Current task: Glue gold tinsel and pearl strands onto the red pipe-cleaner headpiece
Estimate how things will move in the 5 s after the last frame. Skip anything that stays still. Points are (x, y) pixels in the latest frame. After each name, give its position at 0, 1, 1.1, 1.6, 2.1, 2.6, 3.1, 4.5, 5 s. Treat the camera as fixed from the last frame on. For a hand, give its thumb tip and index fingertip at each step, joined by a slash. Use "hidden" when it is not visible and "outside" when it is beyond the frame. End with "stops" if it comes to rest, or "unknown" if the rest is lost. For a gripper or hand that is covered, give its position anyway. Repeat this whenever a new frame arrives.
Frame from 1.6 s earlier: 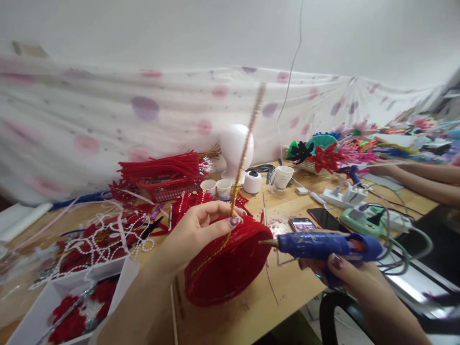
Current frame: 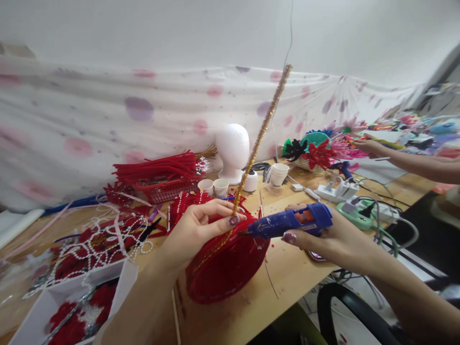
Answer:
red pipe-cleaner headpiece: (227, 262) (232, 263) (231, 261) (234, 261) (234, 260) (234, 260) (236, 259) (229, 255) (225, 255)
gold tinsel stem: (249, 169) (245, 166) (246, 164) (245, 167) (242, 169) (241, 168) (239, 168) (241, 198) (233, 229)
blue hot glue gun: (293, 222) (298, 218) (298, 217) (294, 215) (297, 212) (302, 210) (304, 211) (288, 229) (288, 229)
left hand: (244, 219)/(240, 221) (245, 218)/(239, 220) (245, 218)/(239, 219) (246, 219)/(241, 221) (245, 216)/(238, 221) (244, 216)/(238, 220) (240, 217)/(237, 222) (239, 219)/(235, 216) (231, 210)/(236, 210)
right hand: (274, 240)/(286, 249) (278, 229)/(288, 239) (280, 229)/(286, 237) (279, 226)/(282, 234) (283, 223)/(284, 227) (287, 220)/(285, 221) (290, 219)/(290, 222) (314, 219)/(310, 194) (252, 203)/(263, 218)

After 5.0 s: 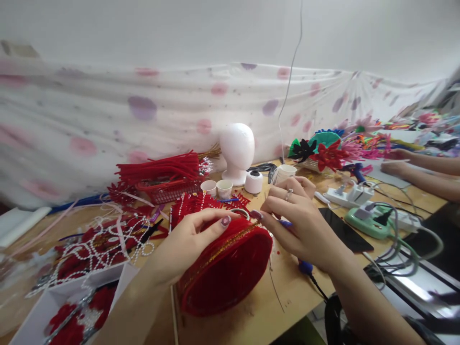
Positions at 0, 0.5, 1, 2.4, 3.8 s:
gold tinsel stem: (236, 238) (235, 240) (235, 250) (230, 243) (238, 287)
left hand: (234, 217)/(240, 216) (234, 230)/(237, 220) (228, 245)/(233, 225) (226, 245)/(229, 219) (211, 287)/(210, 245)
right hand: (258, 210)/(269, 227) (268, 215)/(270, 226) (269, 225)/(272, 236) (267, 227)/(264, 238) (265, 247)/(266, 255)

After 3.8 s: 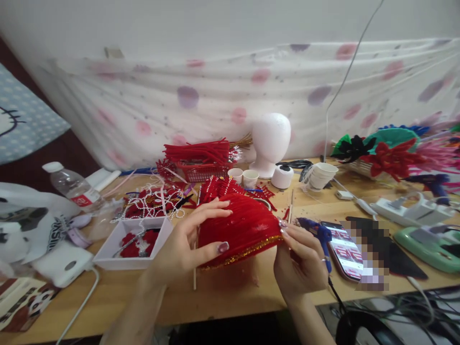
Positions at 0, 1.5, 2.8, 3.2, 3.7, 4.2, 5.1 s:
gold tinsel stem: (248, 251) (242, 240) (243, 236) (242, 234) (237, 229) (238, 230) (237, 235)
left hand: (226, 241)/(229, 213) (223, 251)/(227, 214) (215, 255)/(226, 205) (217, 253)/(226, 204) (232, 222)/(242, 201) (224, 237)/(241, 201) (223, 240)/(238, 200)
right hand: (279, 232)/(278, 235) (274, 223)/(273, 226) (275, 222)/(274, 223) (275, 221)/(273, 222) (274, 223)/(269, 223) (283, 226)/(265, 223) (282, 233)/(266, 231)

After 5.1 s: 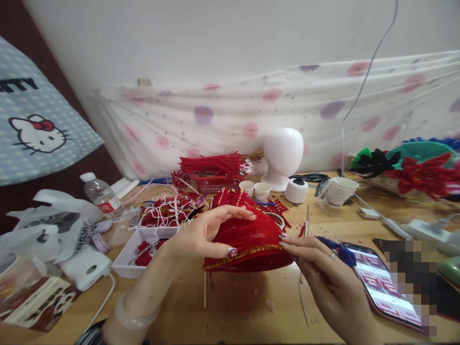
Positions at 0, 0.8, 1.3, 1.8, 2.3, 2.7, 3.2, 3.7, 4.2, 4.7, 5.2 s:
red pipe-cleaner headpiece: (249, 242) (257, 234) (258, 238) (253, 244) (257, 246) (261, 247) (259, 242) (258, 287) (260, 288) (253, 292) (249, 292)
gold tinsel stem: (250, 251) (263, 250) (259, 243) (254, 259) (258, 262) (262, 259) (259, 220) (251, 229) (253, 226) (248, 226) (245, 226)
left hand: (237, 255)/(252, 215) (226, 230)/(228, 249) unknown
right hand: (298, 253)/(281, 250) (298, 256)/(296, 251) (300, 253)/(299, 248) (295, 268)/(293, 265) (300, 276)/(298, 272) (307, 279)/(308, 274) (298, 251)/(296, 243) (295, 261)/(294, 257) (294, 262)/(292, 256) (289, 269)/(284, 263) (285, 264)/(282, 262)

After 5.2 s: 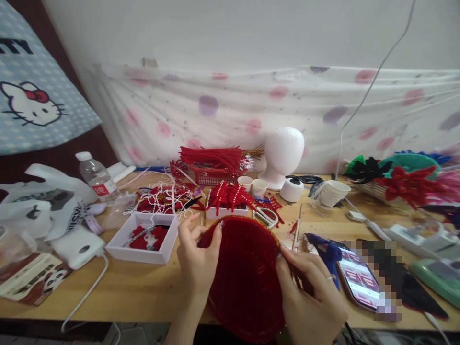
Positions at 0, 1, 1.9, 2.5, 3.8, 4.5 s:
gold tinsel stem: (244, 217) (247, 220) (243, 223) (245, 230) (246, 227) (247, 224)
left hand: (216, 224)/(199, 217) (230, 222)/(200, 210) (235, 225)/(196, 210) (237, 231)/(189, 215) (214, 235)/(189, 228) (215, 231)/(190, 226)
right hand: (280, 254)/(277, 251) (283, 256)/(281, 253) (276, 263)/(273, 263) (280, 267)/(277, 266) (284, 267)/(282, 264) (286, 262)/(283, 260)

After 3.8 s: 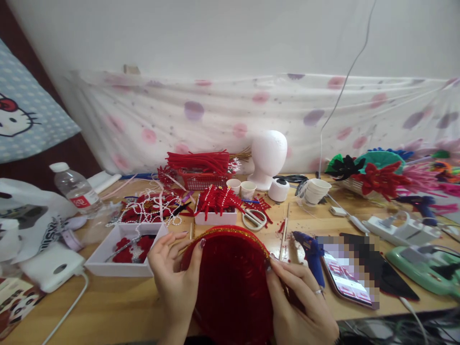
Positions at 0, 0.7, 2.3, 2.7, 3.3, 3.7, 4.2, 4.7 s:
red pipe-cleaner headpiece: (231, 283) (231, 278) hidden hidden (246, 242) (246, 239) (235, 231) (233, 231)
gold tinsel stem: (231, 230) (233, 227) hidden hidden (245, 236) (245, 231) (235, 230) (233, 231)

